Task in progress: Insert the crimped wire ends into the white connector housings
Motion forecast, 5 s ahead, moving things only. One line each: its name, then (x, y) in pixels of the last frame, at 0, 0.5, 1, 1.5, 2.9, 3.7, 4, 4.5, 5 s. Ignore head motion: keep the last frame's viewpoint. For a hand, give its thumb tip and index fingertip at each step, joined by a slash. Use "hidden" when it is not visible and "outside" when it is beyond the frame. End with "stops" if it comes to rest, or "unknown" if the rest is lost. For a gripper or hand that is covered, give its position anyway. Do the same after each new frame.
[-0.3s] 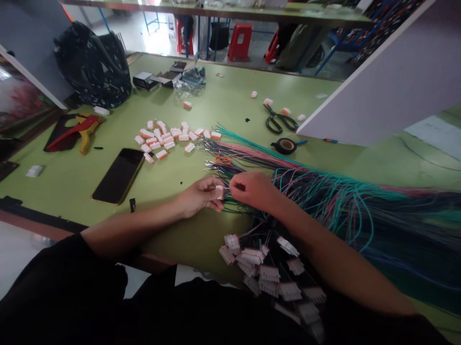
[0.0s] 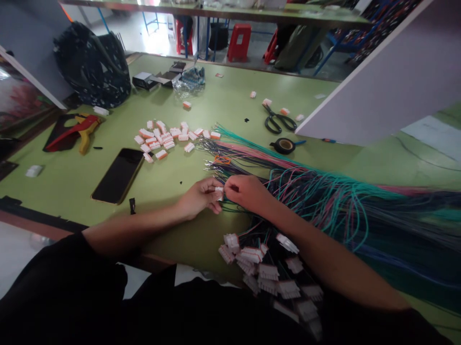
white connector housing with wires: (219, 193) (220, 194) (221, 195) (219, 193) (218, 192) (219, 191) (219, 194) (222, 193) (241, 182)
left hand: (230, 194)/(222, 190) (232, 195)/(223, 191) (231, 198)/(224, 191) (230, 198)/(222, 190) (227, 195)/(220, 189) (230, 196)/(221, 189) (230, 198)/(222, 191) (234, 195)/(225, 189) (253, 189)/(249, 182)
right hand: (228, 188)/(230, 194) (230, 183)/(231, 188) (279, 146)/(271, 146) (229, 188)/(223, 182) (231, 186)/(231, 190) (229, 187)/(229, 192) (230, 189)/(229, 193) (237, 184)/(237, 190) (268, 187)/(260, 171)

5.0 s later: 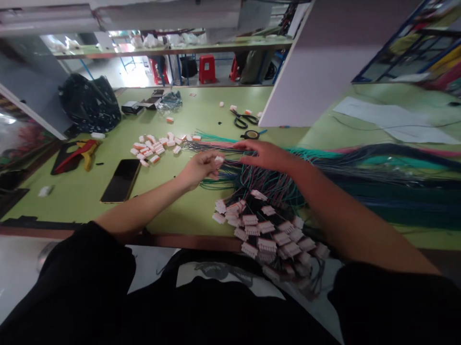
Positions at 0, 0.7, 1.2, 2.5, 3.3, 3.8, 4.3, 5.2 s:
white connector housing with wires: (218, 160) (254, 157) (264, 152) (252, 143) (255, 143) (258, 144) (260, 143) (262, 144)
black tape roll: (251, 135) (251, 135) (251, 135) (258, 135) (261, 158) (248, 147) (240, 151) (242, 157)
left hand: (226, 162)/(224, 159) (247, 177)/(244, 156) (262, 172)/(262, 168) (246, 164)/(242, 160) (248, 158)/(244, 159) (254, 155)/(247, 160) (256, 157)/(246, 155) (253, 149)/(251, 149)
right hand: (238, 160)/(231, 152) (245, 167)/(249, 165) (255, 159)/(259, 155) (260, 137)/(262, 138) (261, 161)/(260, 166) (255, 156)/(247, 157) (249, 148)/(250, 148) (250, 151)/(253, 153)

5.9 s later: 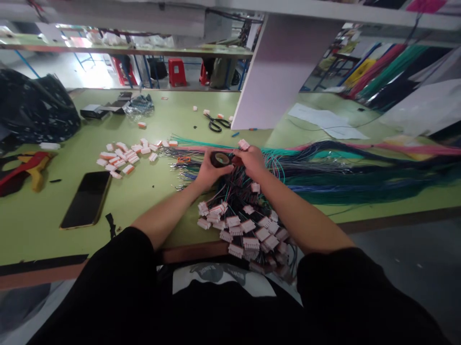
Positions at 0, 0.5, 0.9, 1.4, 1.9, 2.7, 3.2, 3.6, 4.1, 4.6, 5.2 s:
white connector housing with wires: (243, 145) (229, 147) (214, 144) (212, 154) (210, 163) (230, 164) (211, 154) (211, 167) (206, 164) (202, 160) (205, 166)
white connector housing with wires: (255, 187) (255, 187) (255, 187) (255, 187) (255, 187) (247, 166) (227, 152) (225, 156) (223, 156) (224, 158) (225, 171)
black tape roll: (221, 158) (222, 158) (222, 162) hidden hidden (264, 142) stops
small blue pick tool: (236, 134) (236, 134) (236, 134) (236, 134) (236, 134) (234, 141) (233, 149) (231, 152) (229, 157) (237, 151) (243, 166)
left hand: (236, 169)/(225, 157) (227, 160)/(225, 162) (222, 159)/(223, 165) unknown
right hand: (231, 149)/(233, 151) (223, 152)/(225, 152) (223, 164)/(219, 160) (210, 174)/(208, 178) (252, 136)/(254, 138) (241, 127)/(237, 127) (223, 150)/(227, 154) unknown

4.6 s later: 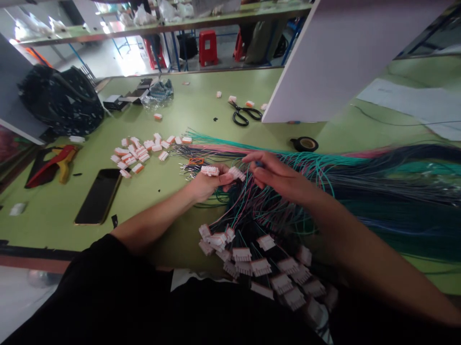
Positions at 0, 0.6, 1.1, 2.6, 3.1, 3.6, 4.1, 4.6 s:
white connector housing with wires: (210, 171) (212, 179) (213, 180) (217, 185) (215, 184) (216, 184) (217, 183) (218, 176)
white connector housing with wires: (237, 173) (237, 191) (238, 193) (240, 192) (239, 194) (238, 194) (238, 193) (240, 184)
small blue pick tool: (258, 164) (264, 188) (258, 191) (256, 190) (255, 187) (254, 187) (256, 188) (257, 173)
left hand: (236, 176)/(229, 181) (235, 194)/(231, 191) (238, 196)/(231, 192) (243, 195)/(237, 186) (240, 196)/(239, 190) (240, 197)/(238, 191) (241, 195)/(239, 190) (244, 183)/(241, 181)
right hand: (248, 171)/(242, 167) (254, 189)/(245, 191) (250, 191)/(242, 194) (250, 191)/(244, 192) (244, 190)/(241, 191) (243, 190)/(239, 190) (243, 191)/(238, 191) (243, 179)/(241, 179)

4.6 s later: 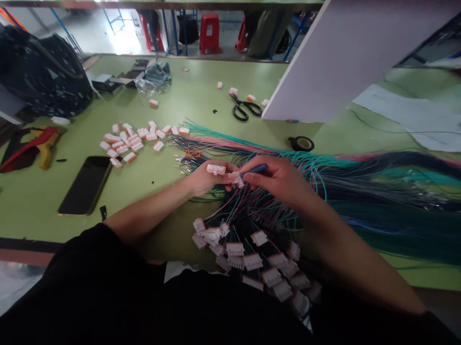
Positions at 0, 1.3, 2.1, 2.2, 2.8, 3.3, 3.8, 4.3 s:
white connector housing with wires: (216, 170) (216, 177) (210, 175) (211, 176) (211, 177) (214, 177) (215, 175) (200, 159)
white connector housing with wires: (238, 179) (238, 179) (235, 179) (235, 180) (235, 181) (234, 183) (237, 180) (225, 162)
small blue pick tool: (256, 170) (251, 175) (255, 176) (254, 175) (250, 178) (247, 181) (251, 174) (264, 135)
left hand: (243, 179)/(239, 176) (238, 182)/(235, 182) (240, 183)/(235, 180) (240, 183)/(235, 180) (241, 183)/(234, 182) (242, 184)/(233, 186) (242, 182)/(234, 182) (223, 163)/(222, 157)
right hand: (242, 174)/(239, 175) (241, 176)/(235, 180) (245, 177)/(240, 180) (245, 177)/(239, 179) (240, 177)/(236, 181) (237, 181)/(236, 185) (242, 176)/(241, 177) (260, 139)/(258, 136)

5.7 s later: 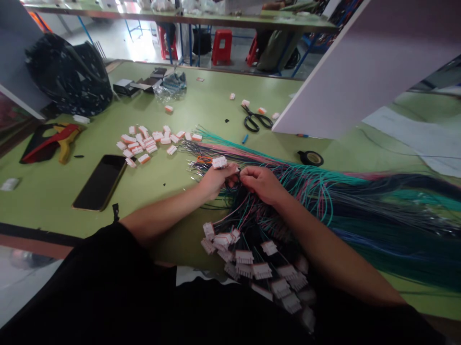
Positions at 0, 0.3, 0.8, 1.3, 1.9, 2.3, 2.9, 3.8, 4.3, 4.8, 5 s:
white connector housing with wires: (219, 162) (219, 163) (216, 161) (215, 174) (217, 186) stops
white connector housing with wires: (236, 170) (237, 171) (236, 175) (245, 155) (236, 157) (245, 158) (254, 161) (263, 164) (261, 164) (254, 168) (254, 168)
left hand: (241, 164)/(236, 169) (240, 166)/(238, 169) (238, 160)/(233, 168) (219, 191)/(238, 177) (240, 184)/(235, 185) (240, 184)/(236, 185) (244, 183)/(238, 183) (241, 180)/(242, 181) (236, 174)/(238, 178) (235, 177)/(230, 178) (233, 178)/(231, 182)
right hand: (240, 178)/(243, 182) (243, 178)/(245, 181) (237, 179)/(242, 183) (251, 161)/(254, 168) (246, 162)/(244, 168) (244, 164)/(244, 160) (244, 168)/(245, 164) (243, 162)/(252, 166) (242, 163)/(252, 166) (237, 166)/(249, 171) (237, 167)/(249, 172)

